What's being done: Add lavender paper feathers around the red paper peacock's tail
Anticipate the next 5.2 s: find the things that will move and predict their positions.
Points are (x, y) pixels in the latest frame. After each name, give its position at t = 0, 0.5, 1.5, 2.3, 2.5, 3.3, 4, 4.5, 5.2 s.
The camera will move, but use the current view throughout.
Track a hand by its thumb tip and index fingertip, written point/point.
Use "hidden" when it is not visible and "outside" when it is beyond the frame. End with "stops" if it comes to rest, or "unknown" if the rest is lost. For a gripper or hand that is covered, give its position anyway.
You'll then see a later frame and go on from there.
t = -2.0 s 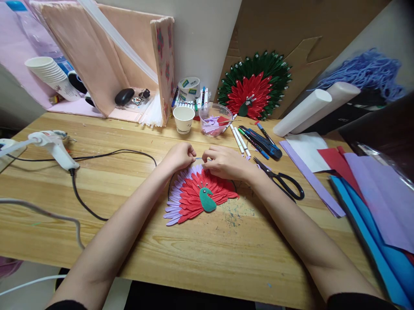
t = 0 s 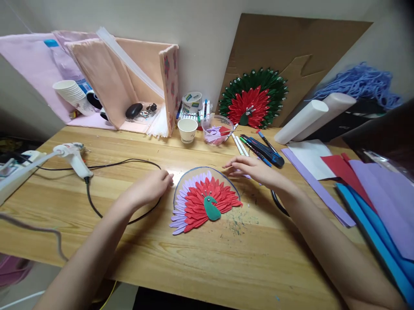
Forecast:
red and lavender paper peacock: (204, 199) (207, 199) (209, 187) (209, 186) (209, 186) (209, 185) (210, 187) (212, 180) (209, 172)
left hand: (176, 173)/(175, 183) (196, 227)/(176, 185) (187, 170)/(186, 164) (190, 173)/(190, 168) (190, 174)/(191, 168) (191, 175)/(191, 168) (198, 201)/(190, 164) (191, 174)/(183, 157) (184, 167)/(184, 171)
right hand: (232, 164)/(228, 169) (242, 188)/(235, 184) (217, 175)/(217, 175) (214, 172)/(214, 172) (214, 172)/(215, 173) (217, 171)/(216, 174) (248, 184)/(242, 180) (246, 183)/(238, 181) (242, 162)/(236, 167)

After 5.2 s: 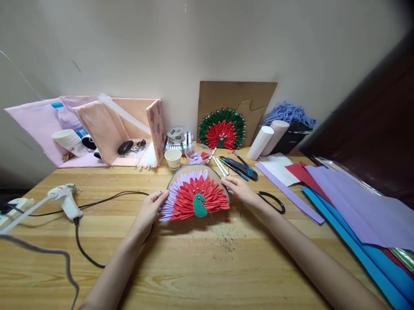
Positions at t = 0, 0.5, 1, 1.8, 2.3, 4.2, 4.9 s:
red and lavender paper peacock: (196, 195) (183, 185) (184, 193) stops
black scissors: (267, 198) (267, 198) (267, 198) (260, 195) (262, 194) (267, 189) (280, 198)
long folded lavender paper strip: (289, 192) (289, 192) (289, 192) (289, 192) (289, 192) (289, 192) (278, 178)
notched lavender paper scrap: hidden (223, 186) (222, 186) (223, 174) hidden hidden hidden
left hand: (172, 192)/(173, 197) (160, 190)/(161, 190) (158, 188)/(160, 185) (222, 174)/(218, 176) (239, 174)/(237, 171) unknown
right hand: (220, 181)/(217, 186) (227, 189)/(226, 185) (229, 189)/(228, 188) (259, 193)/(262, 192) (267, 204)/(265, 197) (266, 192)/(265, 193) (291, 190)/(287, 189)

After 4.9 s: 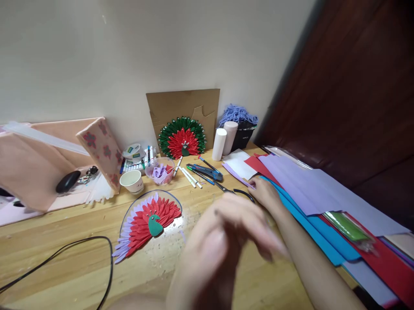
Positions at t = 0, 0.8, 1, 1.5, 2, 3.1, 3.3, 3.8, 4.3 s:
long folded lavender paper strip: (240, 177) (216, 190) (210, 200) (214, 206) (213, 203) (214, 203) (212, 203) (207, 189) (191, 168)
left hand: (223, 217)/(241, 217) (220, 183)/(218, 192) (219, 194)/(212, 200) (220, 192)/(214, 202) (212, 181)/(209, 191) (221, 200)/(218, 200) (216, 195)/(218, 196) (216, 191)/(215, 193) (193, 176)/(190, 182)
right hand: (252, 185)/(249, 184) (220, 193)/(224, 190) (225, 186)/(226, 190) (228, 186)/(227, 187) (229, 186)/(226, 184) (229, 184)/(233, 180) (227, 185)/(228, 182) (232, 195)/(237, 192) (229, 189)/(232, 196)

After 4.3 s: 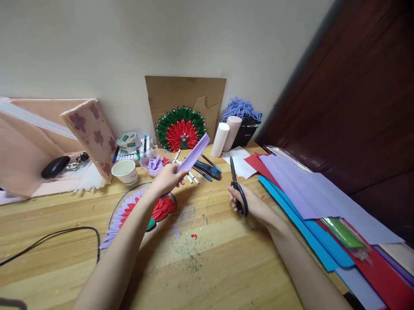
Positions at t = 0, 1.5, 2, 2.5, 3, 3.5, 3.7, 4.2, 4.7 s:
black scissors: (237, 188) (220, 202) (219, 203) (246, 184) (245, 180) (239, 187) (241, 184) (234, 192) (232, 190)
long folded lavender paper strip: (188, 162) (200, 176) (203, 181) (207, 205) stops
short lavender paper piece: hidden hidden hidden (218, 180) (224, 175) (223, 189) (226, 186) (226, 181) (219, 178)
left hand: (191, 171)/(187, 177) (198, 185)/(195, 191) (199, 188)/(192, 196) (211, 183)/(207, 187) (221, 179)/(217, 183) (215, 199)/(212, 202) (203, 214)/(200, 208) (218, 189)/(221, 191) (217, 188)/(216, 194)
right hand: (227, 187)/(230, 194) (218, 202)/(215, 210) (211, 206)/(215, 210) (251, 173)/(236, 185) (232, 179)/(233, 181) (219, 190)/(223, 190) (222, 187)/(228, 187) (218, 194)/(221, 194) (222, 188)/(221, 190)

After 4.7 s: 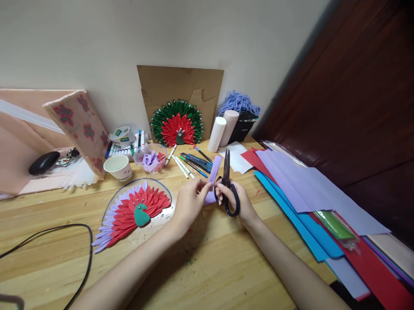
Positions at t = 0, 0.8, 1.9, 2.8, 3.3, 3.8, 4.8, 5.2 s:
black scissors: (226, 185) (226, 186) (227, 186) (212, 201) (212, 200) (212, 200) stops
short lavender paper piece: (214, 173) (214, 181) (203, 185) (188, 169) (189, 170) (188, 170) (192, 167) (189, 165)
left hand: (212, 184)/(211, 189) (211, 186)/(212, 197) (210, 188)/(209, 183) (194, 172)/(194, 172) (196, 175)/(196, 174) (195, 174)/(196, 172) (196, 173)/(194, 171) (193, 170)/(190, 172)
right hand: (217, 184)/(216, 186) (216, 187)/(217, 186) (218, 184)/(219, 188) (225, 190)/(198, 211) (226, 191)/(200, 210) (220, 197)/(205, 210) (215, 199)/(204, 210) (206, 201)/(205, 209)

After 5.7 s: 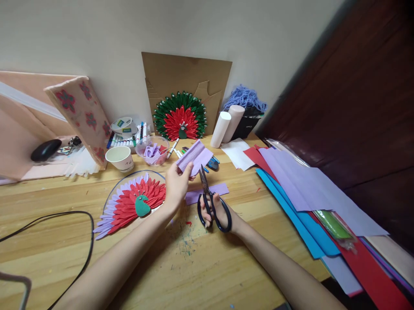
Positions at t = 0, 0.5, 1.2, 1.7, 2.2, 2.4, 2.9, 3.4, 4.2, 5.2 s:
short lavender paper piece: (195, 158) (199, 162) (199, 167) (202, 172) (206, 170) (206, 168) (210, 173) (205, 176) (207, 177) (209, 177)
left hand: (194, 162)/(191, 162) (199, 166)/(196, 167) (192, 160)/(190, 168) (196, 162)/(190, 173) (198, 159)/(193, 168) (202, 164)/(197, 174) (202, 168)/(198, 177) (199, 170)/(197, 173) (204, 176)/(201, 183) (204, 174)/(201, 179)
right hand: (218, 194)/(202, 208) (216, 193)/(202, 204) (213, 205)/(203, 215) (217, 203)/(201, 217) (217, 199)/(203, 212) (217, 196)/(204, 210) (223, 196)/(204, 211) (220, 197)/(203, 210) (222, 194)/(202, 208) (222, 200)/(207, 209)

